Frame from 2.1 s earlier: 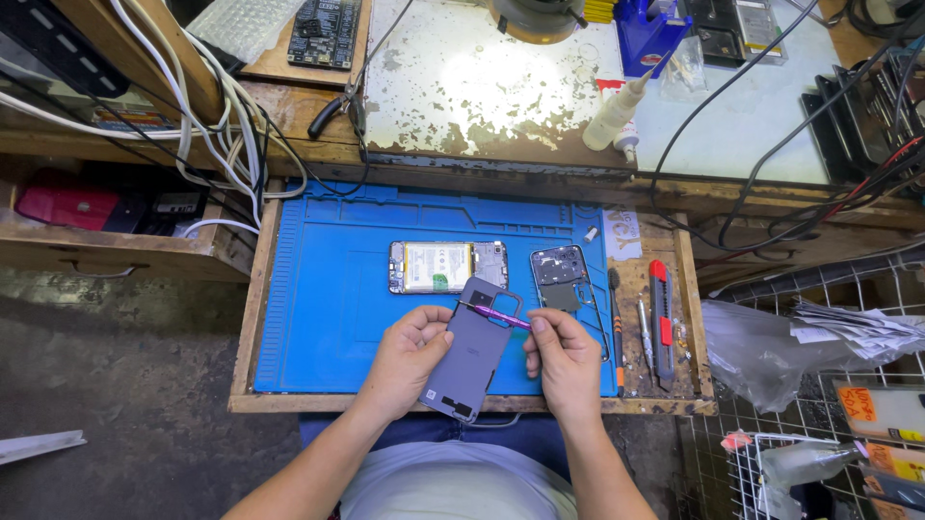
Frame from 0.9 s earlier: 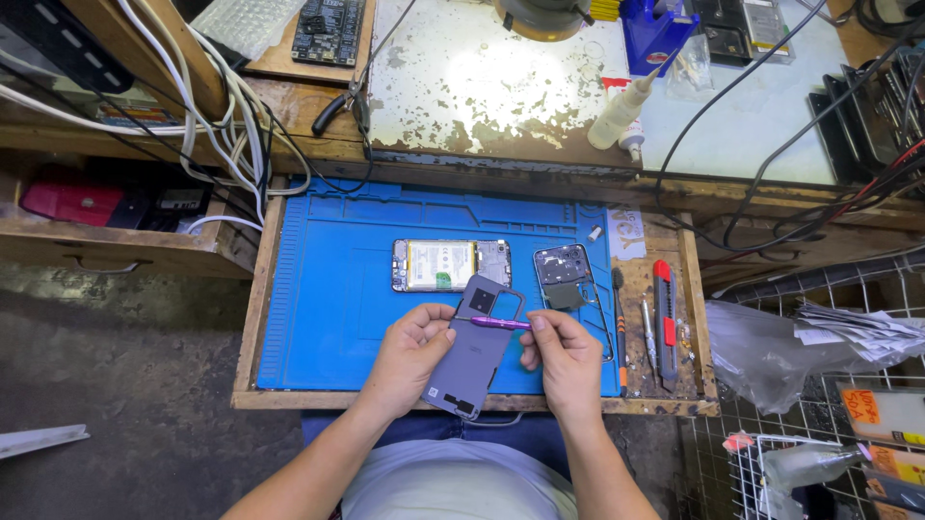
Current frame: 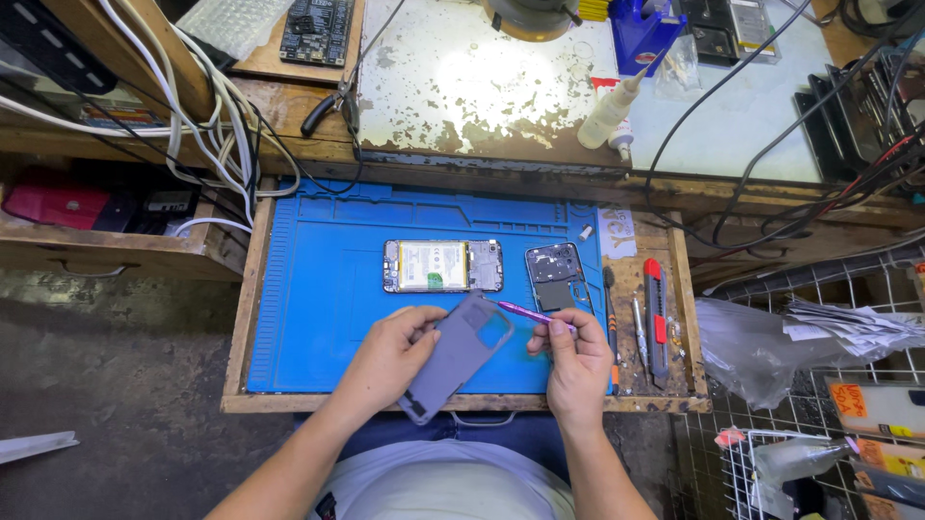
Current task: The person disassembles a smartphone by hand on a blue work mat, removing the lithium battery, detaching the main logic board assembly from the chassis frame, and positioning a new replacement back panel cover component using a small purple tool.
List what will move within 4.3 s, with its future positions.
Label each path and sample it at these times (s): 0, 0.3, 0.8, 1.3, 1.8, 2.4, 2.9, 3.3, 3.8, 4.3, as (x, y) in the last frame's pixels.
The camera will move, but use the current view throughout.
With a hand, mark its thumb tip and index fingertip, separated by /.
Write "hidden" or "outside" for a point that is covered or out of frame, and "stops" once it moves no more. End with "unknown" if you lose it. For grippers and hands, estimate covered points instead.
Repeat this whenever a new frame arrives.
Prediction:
purple precision tool: (532, 315) (514, 330) (522, 376) (518, 397) (511, 409) (521, 418) (521, 418) (561, 387) (520, 408) (504, 437)
left hand: (440, 335)/(447, 317) (457, 337)/(456, 313) (463, 401)/(466, 378) (463, 413)/(463, 404) (446, 425)/(443, 423) (446, 429)/(441, 428) (440, 423)/(434, 419) (450, 407)/(451, 375) (465, 423)/(468, 412) (449, 462)/(445, 447)
right hand: (553, 323)/(551, 316) (543, 332)/(538, 327) (555, 369)/(549, 363) (551, 395)/(546, 384) (548, 409)/(542, 395) (564, 426)/(557, 407) (568, 432)/(564, 413) (604, 395)/(601, 381) (546, 421)/(538, 398) (507, 455)/(499, 432)

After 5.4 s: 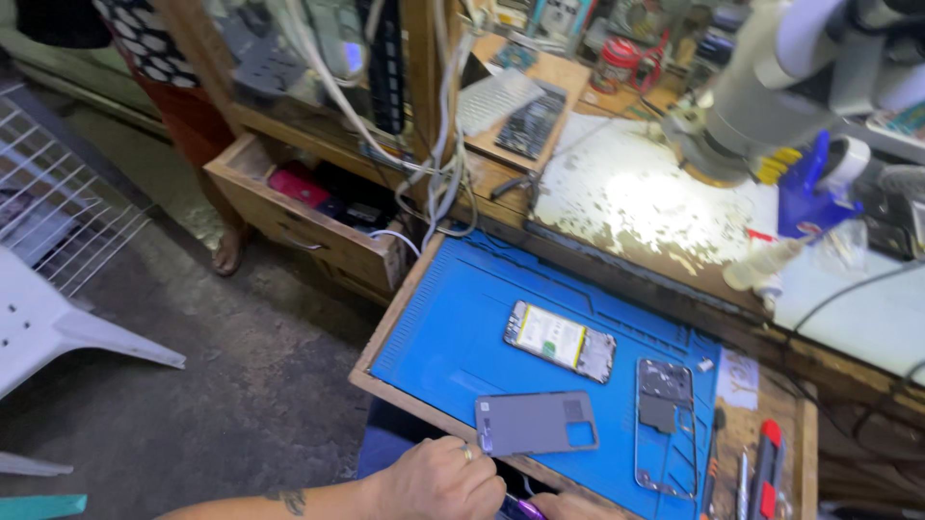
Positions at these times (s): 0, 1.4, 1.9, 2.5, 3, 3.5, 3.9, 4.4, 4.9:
gray-purple phone back cover: (536, 423) (536, 423) (536, 423) (536, 423) (541, 436) (537, 436) (522, 428) (521, 422) (507, 446)
purple precision tool: (525, 510) hidden hidden (624, 478) (659, 490) (595, 477) (600, 470) (597, 454) outside
left hand: (483, 496)/(463, 497) (470, 453)/(464, 448) (420, 445)/(408, 440) (444, 449)/(437, 428) (521, 480)/(543, 436) (495, 455)/(522, 434) (498, 451)/(508, 401) (505, 461)/(515, 393) (481, 478)/(513, 437)

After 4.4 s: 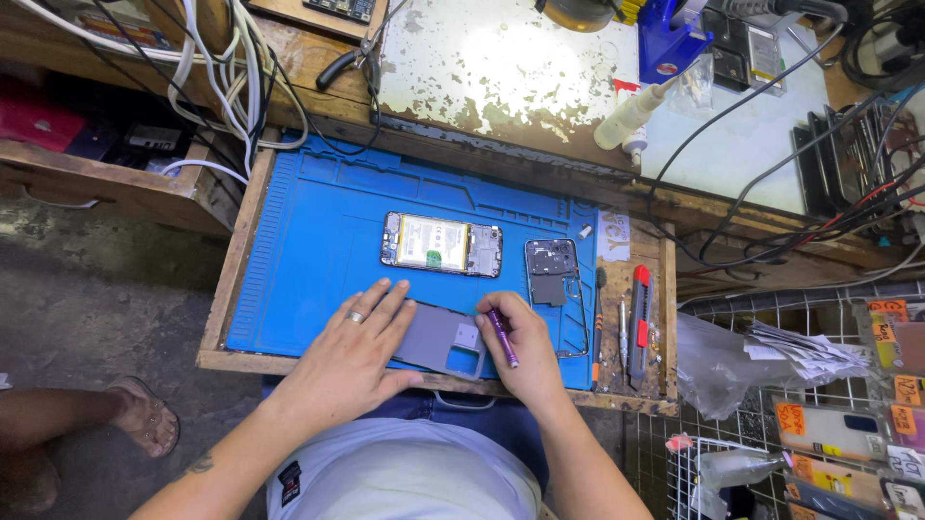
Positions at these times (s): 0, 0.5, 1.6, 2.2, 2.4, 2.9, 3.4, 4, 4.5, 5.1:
gray-purple phone back cover: (422, 335) (412, 362) stops
purple precision tool: (503, 338) (504, 412) (496, 405) stops
left hand: (415, 376)/(410, 307) (396, 399)/(419, 350) (400, 392)/(420, 349) (399, 393)/(421, 349) (401, 394)/(420, 350) (400, 394)/(421, 349) (402, 392)/(421, 349) (399, 395)/(420, 350) (401, 397)/(421, 351) (401, 389)/(422, 350)
right hand: (477, 320)/(482, 311) (478, 390)/(477, 369) (471, 390)/(464, 373) (473, 390)/(468, 374) (471, 388)/(466, 373) (470, 388)/(468, 374) (470, 386)/(470, 372) (465, 384)/(467, 370) (466, 384)/(469, 372) (471, 382)/(477, 370)

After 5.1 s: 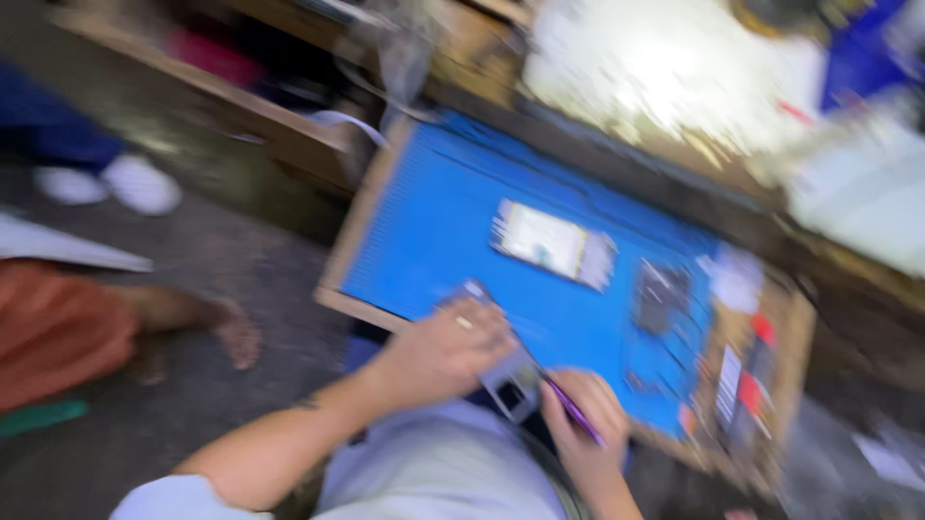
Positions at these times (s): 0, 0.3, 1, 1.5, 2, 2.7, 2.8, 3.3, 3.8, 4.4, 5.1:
gray-purple phone back cover: (496, 354) (492, 335) (485, 344) stops
left hand: (478, 373)/(508, 341) (483, 363)/(509, 336) (486, 406)/(509, 348) (486, 415)/(505, 352) (487, 414)/(507, 350) (489, 417)/(507, 350) (491, 417)/(507, 350) (498, 426)/(506, 348) stops
right hand: (546, 385)/(555, 375) (526, 345)/(535, 336) (542, 388)/(552, 377) (535, 393)/(546, 388) (533, 389)/(546, 387) (534, 382)/(546, 388) (533, 381)/(544, 387) (535, 382)/(545, 386) (529, 376)/(541, 378) stops

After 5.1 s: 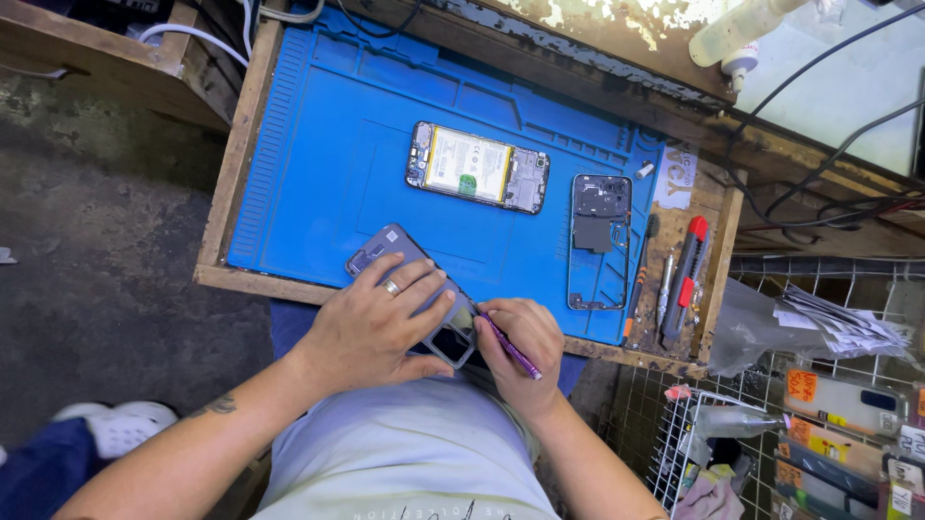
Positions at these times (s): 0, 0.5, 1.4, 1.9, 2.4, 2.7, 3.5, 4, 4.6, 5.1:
gray-purple phone back cover: (416, 298) (415, 297) (416, 295) (417, 295) (414, 291) (422, 293) (419, 291) (434, 284) stops
left hand: (449, 376)/(445, 293) (448, 375)/(445, 292) (449, 372)/(445, 290) (450, 309)/(449, 297) (455, 300)/(456, 293) (436, 273)/(436, 266) (424, 350)/(405, 292) (445, 327)/(437, 255) stops
right hand: (479, 319)/(490, 319) (478, 318)/(490, 318) (478, 324)/(479, 311) (485, 313)/(491, 296) (479, 306)/(487, 294) (481, 304)/(488, 296) (481, 320)/(486, 299) (488, 330)/(490, 310) stops

